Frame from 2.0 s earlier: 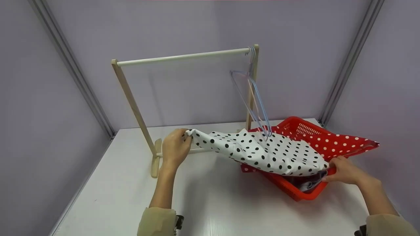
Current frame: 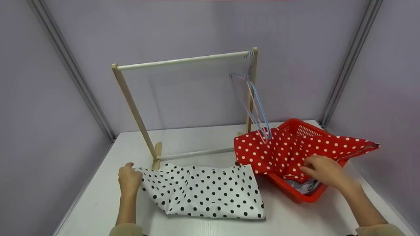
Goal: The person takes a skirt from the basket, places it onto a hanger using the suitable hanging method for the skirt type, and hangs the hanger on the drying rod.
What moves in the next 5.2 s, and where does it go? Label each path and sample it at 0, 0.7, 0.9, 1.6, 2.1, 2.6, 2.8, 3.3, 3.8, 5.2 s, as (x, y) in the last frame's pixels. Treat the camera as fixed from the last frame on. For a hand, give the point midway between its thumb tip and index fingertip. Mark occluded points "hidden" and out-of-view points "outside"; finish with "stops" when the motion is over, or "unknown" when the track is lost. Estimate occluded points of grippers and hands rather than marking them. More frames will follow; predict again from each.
white skirt with black polka dots: (205, 191) (206, 192) (205, 192) (203, 181) (210, 182) (211, 184) (210, 185) (209, 182) (208, 171) (200, 179)
left hand: (132, 169) (134, 170) (134, 170) (135, 165) (163, 146) (188, 146) (192, 145) (185, 156) (170, 174) (169, 134)
right hand: (301, 170) (249, 172) (247, 170) (246, 154) (244, 158) (211, 152) (204, 151) (208, 135) (221, 118) (224, 164)

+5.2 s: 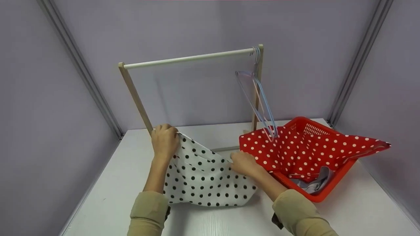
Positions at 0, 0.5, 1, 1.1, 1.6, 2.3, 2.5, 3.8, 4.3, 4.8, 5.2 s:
white skirt with black polka dots: (205, 177) (210, 179) (214, 176) (214, 176) (215, 171) (213, 169) (211, 161) (205, 174) (204, 176) stops
left hand: (175, 132) (198, 137) (199, 140) (202, 140) (192, 151) (173, 156) (165, 139) (219, 129) (206, 152) (161, 187) (158, 192)
right hand: (229, 162) (207, 144) (211, 144) (209, 141) (214, 129) (219, 130) (222, 136) (216, 184) (220, 188) (226, 195) (228, 192)

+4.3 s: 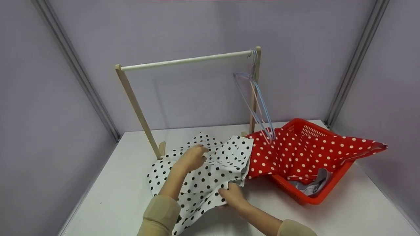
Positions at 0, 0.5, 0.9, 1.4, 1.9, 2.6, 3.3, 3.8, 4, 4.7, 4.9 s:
white skirt with black polka dots: (202, 178) (200, 180) (201, 180) (200, 178) (196, 180) (190, 183) (191, 183) (187, 182) (192, 182) stops
left hand: (204, 155) (159, 190) (156, 195) (156, 177) (150, 174) (135, 193) (145, 208) unknown
right hand: (218, 191) (224, 198) (226, 195) (226, 199) (221, 206) (215, 203) (225, 190) (223, 173) (228, 179) (228, 168) (230, 164)

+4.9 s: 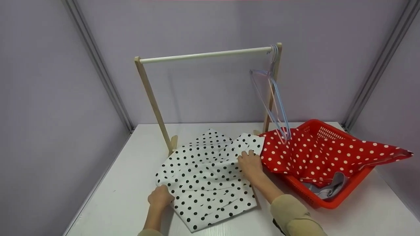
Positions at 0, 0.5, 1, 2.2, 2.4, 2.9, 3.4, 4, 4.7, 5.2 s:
left hand: (168, 199) (169, 197) (170, 195) (167, 193) (167, 193) (167, 198) (209, 215) (214, 210) stops
right hand: (242, 161) (226, 145) (241, 169) unknown

